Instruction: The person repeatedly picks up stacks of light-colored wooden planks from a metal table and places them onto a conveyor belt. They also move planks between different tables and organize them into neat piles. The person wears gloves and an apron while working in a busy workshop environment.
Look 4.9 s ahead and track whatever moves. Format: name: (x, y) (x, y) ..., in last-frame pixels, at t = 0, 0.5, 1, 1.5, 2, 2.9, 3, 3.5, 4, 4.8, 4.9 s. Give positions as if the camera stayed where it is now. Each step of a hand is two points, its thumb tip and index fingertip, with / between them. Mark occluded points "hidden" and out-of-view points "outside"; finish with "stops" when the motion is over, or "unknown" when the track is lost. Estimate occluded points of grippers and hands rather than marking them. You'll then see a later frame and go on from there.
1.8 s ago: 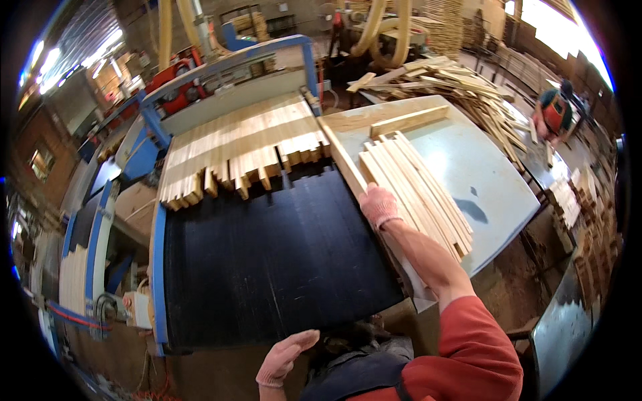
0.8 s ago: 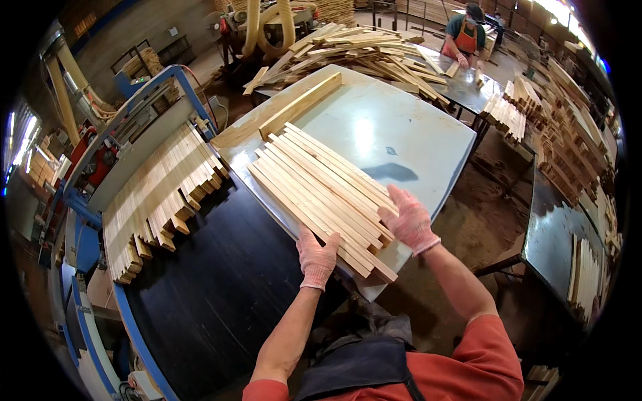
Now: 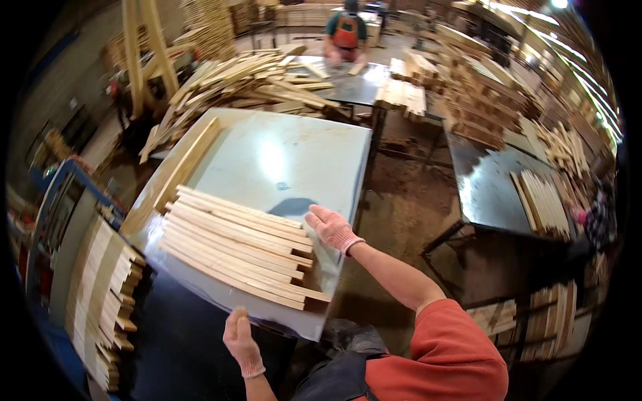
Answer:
wide bundle of pale wooden slats: (401, 96) (401, 96) (401, 96) (401, 96) (401, 96) (401, 96) (402, 96) (410, 101) (410, 99) (389, 76) (392, 67)
left hand: (242, 317)/(243, 309) (333, 369)/(345, 365) (401, 314)/(403, 313) (414, 236)/(404, 235) (411, 152)/(404, 158) (368, 103)/(366, 101) (373, 101)/(368, 99) (393, 105)/(382, 102) (390, 100)/(382, 100) (384, 85)/(367, 86) (390, 83)/(371, 81)
right hand: (311, 215)/(315, 210) (395, 341)/(397, 346) (415, 313)/(415, 317) (438, 268)/(437, 272) (440, 215)/(440, 217) (426, 109)/(431, 111) (421, 111)/(426, 111) (431, 119)/(429, 125) (425, 117)/(423, 120) (414, 87)/(406, 92) (413, 77)/(404, 81)

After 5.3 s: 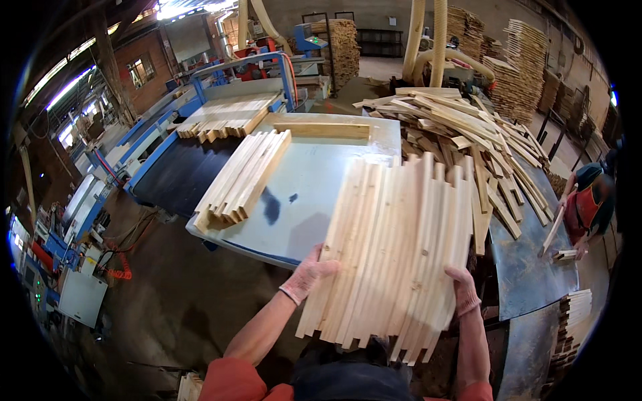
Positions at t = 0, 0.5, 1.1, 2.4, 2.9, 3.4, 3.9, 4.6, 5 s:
bundle of pale wooden slats: (244, 175) (244, 175) (253, 182) (254, 187) (254, 188) (254, 186) (257, 188) (253, 186) (250, 188)
wide bundle of pale wooden slats: (391, 251) (326, 222) (311, 184) (302, 191) (305, 189) (302, 192) (306, 191) (301, 192) (297, 193)
left hand: (337, 265)/(335, 244) (294, 217)/(288, 217) (239, 183)/(229, 186) (246, 187)/(239, 189) stops
right hand: (450, 270)/(441, 260) (380, 227)/(378, 229) (363, 193)/(363, 196) (368, 184)/(389, 187) (373, 184)/(394, 184) (368, 183)/(390, 186) (374, 185)/(395, 186) (365, 185)/(388, 188) (359, 184)/(383, 187)

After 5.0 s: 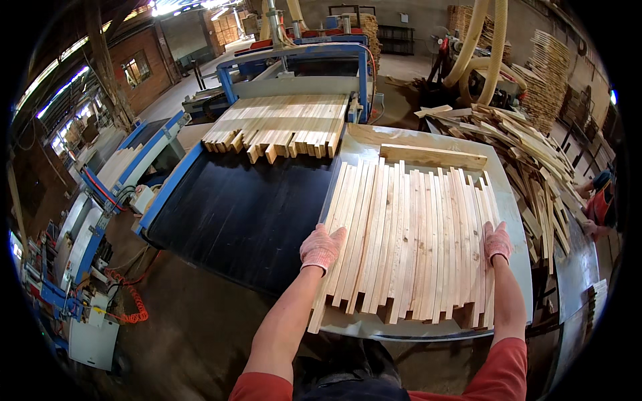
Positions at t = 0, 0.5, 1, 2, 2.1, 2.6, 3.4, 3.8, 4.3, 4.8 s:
bundle of pale wooden slats: (359, 234) (361, 236) (362, 237) (301, 220) (291, 218) (170, 178) hidden hidden hidden hidden
wide bundle of pale wooden slats: (441, 243) (442, 245) (442, 245) (425, 246) (416, 247) (290, 225) (233, 210) hidden hidden hidden
left hand: (343, 230)/(320, 229) (342, 231)/(321, 235) (342, 232)/(321, 234) (315, 231)/(298, 212) (306, 229)/(290, 210) (209, 195)/(196, 186) (188, 188)/(195, 179) (384, 327)/(395, 324) (369, 353)/(364, 352) (437, 355)/(434, 354)
right hand: (489, 223)/(505, 225) (489, 224)/(504, 225) (490, 224)/(504, 226) (485, 231)/(487, 248) (479, 231)/(482, 248) (319, 208)/(328, 218) (244, 266)/(249, 269) (384, 397)/(385, 394) outside outside

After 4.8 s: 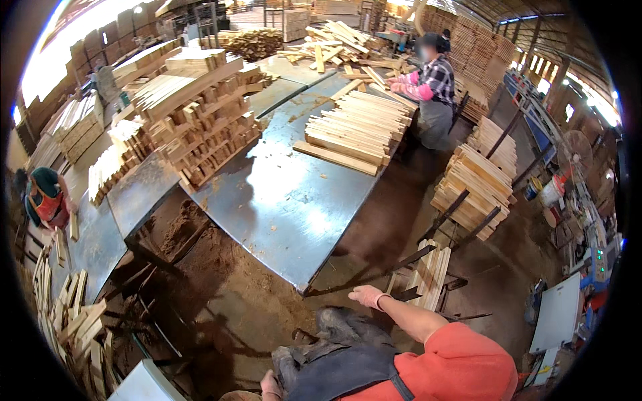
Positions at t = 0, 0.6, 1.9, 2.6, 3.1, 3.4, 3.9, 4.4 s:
bundle of uneven wooden slats: (346, 138) (346, 138) (337, 140) (335, 148) (297, 188) (251, 280) outside hidden
left hand: (273, 369)/(275, 375) (294, 234)/(289, 238) (311, 172)/(301, 174) (318, 170)/(315, 176) (290, 220)/(282, 225) (261, 321)/(253, 324) outside unknown
right hand: (352, 298)/(355, 297) (382, 194)/(391, 191) (364, 138)/(364, 137) (359, 148)/(354, 152) (323, 172)/(314, 175) (270, 224)/(262, 228) (210, 400)/outside unknown

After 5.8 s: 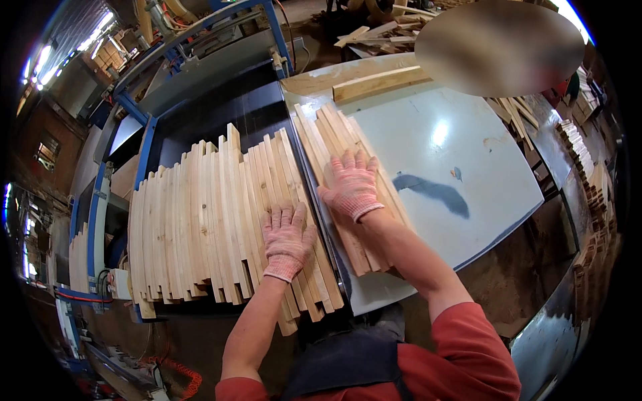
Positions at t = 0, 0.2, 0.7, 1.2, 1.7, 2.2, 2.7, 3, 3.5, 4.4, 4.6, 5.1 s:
bundle of pale wooden slats: (152, 236) (152, 236) (159, 240) (167, 116) (167, 116) (167, 116) (167, 116) (167, 116) hidden hidden hidden hidden
wide bundle of pale wooden slats: (209, 219) (209, 219) (228, 215) (221, 77) stops
bundle of uneven wooden slats: (313, 211) (309, 212) (320, 212) (338, 199) (265, 51) (265, 51) (265, 51) (265, 51) hidden hidden hidden hidden
left hand: (313, 227)/(299, 203) (314, 228)/(299, 203) (161, 263)/(136, 257) (130, 284)/(110, 283) (257, 337)/(266, 336) (289, 328)/(287, 333) (307, 274)/(301, 282) (348, 274)/(341, 283) (422, 246)/(404, 249) (529, 176)/(523, 180) (524, 166)/(516, 168) (550, 127)/(545, 128)
right hand: (323, 188)/(338, 155) (335, 186)/(352, 155) (315, 207)/(327, 180) (329, 189)/(339, 174) (349, 187)/(363, 176) (333, 286)/(330, 272) (413, 306)/(414, 306) (436, 322)/(433, 325) (473, 308)/(472, 312) (542, 239)/(540, 242) (551, 221)/(552, 222) (567, 165)/(564, 169)

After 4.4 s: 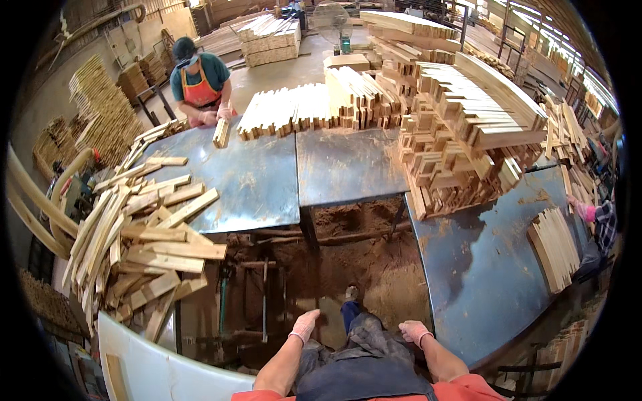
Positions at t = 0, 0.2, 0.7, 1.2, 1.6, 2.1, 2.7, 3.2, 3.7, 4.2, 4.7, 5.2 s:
bundle of pale wooden slats: (293, 107) (293, 107) (293, 107) (293, 107) (284, 107) (289, 108) (286, 151) (287, 162) (300, 172) (299, 187) (241, 265) outside
left hand: (318, 312)/(319, 314) (304, 304)/(301, 310) (285, 206)/(282, 211) (267, 140)/(254, 143) (270, 134)/(254, 134) (269, 138)/(257, 139) (263, 210)/(248, 211) (249, 183)/(243, 178) (277, 188)/(274, 191) (281, 208)/(274, 210) (253, 321)/(237, 323) outside
right hand: (400, 326)/(401, 331) (392, 286)/(395, 287) (346, 203)/(349, 207) (315, 136)/(323, 139) (313, 132)/(323, 137) (315, 135)/(322, 141) (320, 198)/(328, 199) (326, 153)/(334, 149) (342, 167)/(342, 174) (337, 158)/(328, 171) (262, 201)/(249, 217) (229, 364)/(223, 363)

